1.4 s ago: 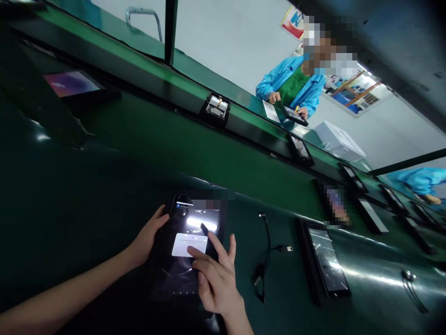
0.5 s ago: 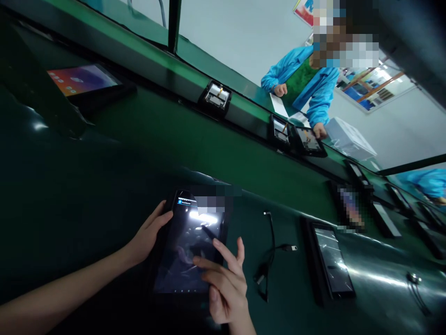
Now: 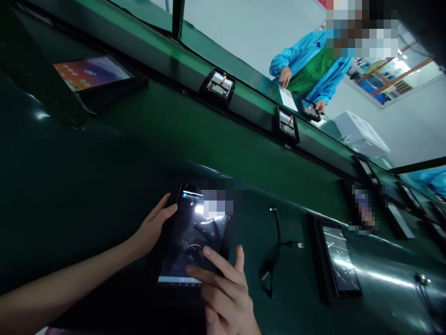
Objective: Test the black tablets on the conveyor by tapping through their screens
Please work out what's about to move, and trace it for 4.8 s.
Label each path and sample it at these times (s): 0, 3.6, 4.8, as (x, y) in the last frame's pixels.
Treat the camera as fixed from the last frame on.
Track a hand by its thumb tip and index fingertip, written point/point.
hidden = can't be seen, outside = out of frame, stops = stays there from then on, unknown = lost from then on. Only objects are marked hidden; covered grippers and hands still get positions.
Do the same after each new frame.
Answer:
left hand: (179, 203)/(181, 200) (161, 243)/(151, 212) unknown
right hand: (211, 305)/(199, 302) (234, 249)/(225, 234) (232, 254)/(221, 233)

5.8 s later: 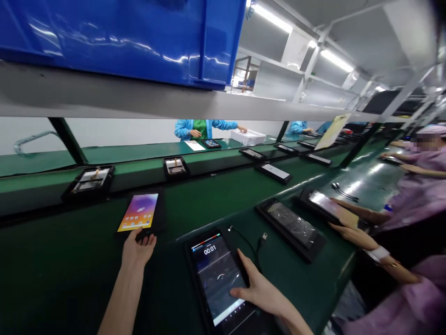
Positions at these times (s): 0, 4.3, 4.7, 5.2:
black tablet with dark recorder screen: (218, 280) (206, 204) stops
black tablet with purple-orange wallpaper: (140, 212) outside stops
right hand: (234, 287)/(235, 247) outside (199, 312)/(190, 301) (205, 334)/(196, 334)

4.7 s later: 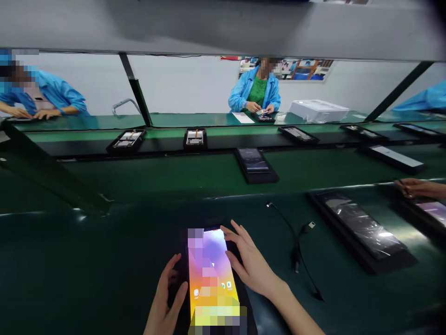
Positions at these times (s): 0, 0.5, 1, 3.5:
right hand: (228, 251)/(223, 241) (232, 268)/(225, 264) (232, 323)/(229, 328) (198, 307)/(180, 288)

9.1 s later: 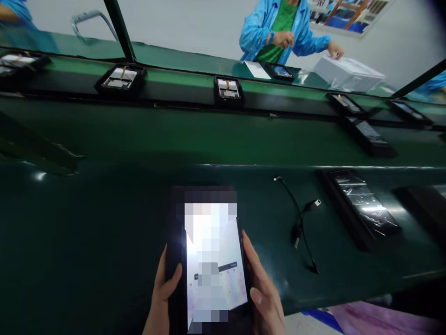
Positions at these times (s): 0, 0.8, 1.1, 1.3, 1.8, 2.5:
black tablet with purple-orange wallpaper: (213, 265) (211, 253) stops
left hand: (176, 261)/(164, 236) (184, 285)/(180, 248) (186, 275)/(181, 247) (191, 264)/(183, 236) (194, 264)/(182, 235) (202, 268)/(183, 236)
right hand: (253, 281)/(243, 238) (232, 279)/(247, 239) (232, 278)/(240, 241) (233, 276)/(238, 241) (235, 273)/(239, 240) (235, 272)/(239, 239)

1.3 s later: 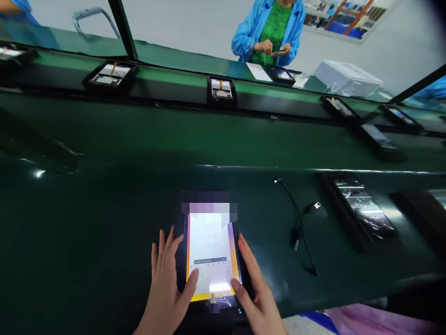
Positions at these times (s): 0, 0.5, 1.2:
left hand: (191, 265)/(184, 237) (195, 265)/(183, 236) (202, 269)/(183, 237)

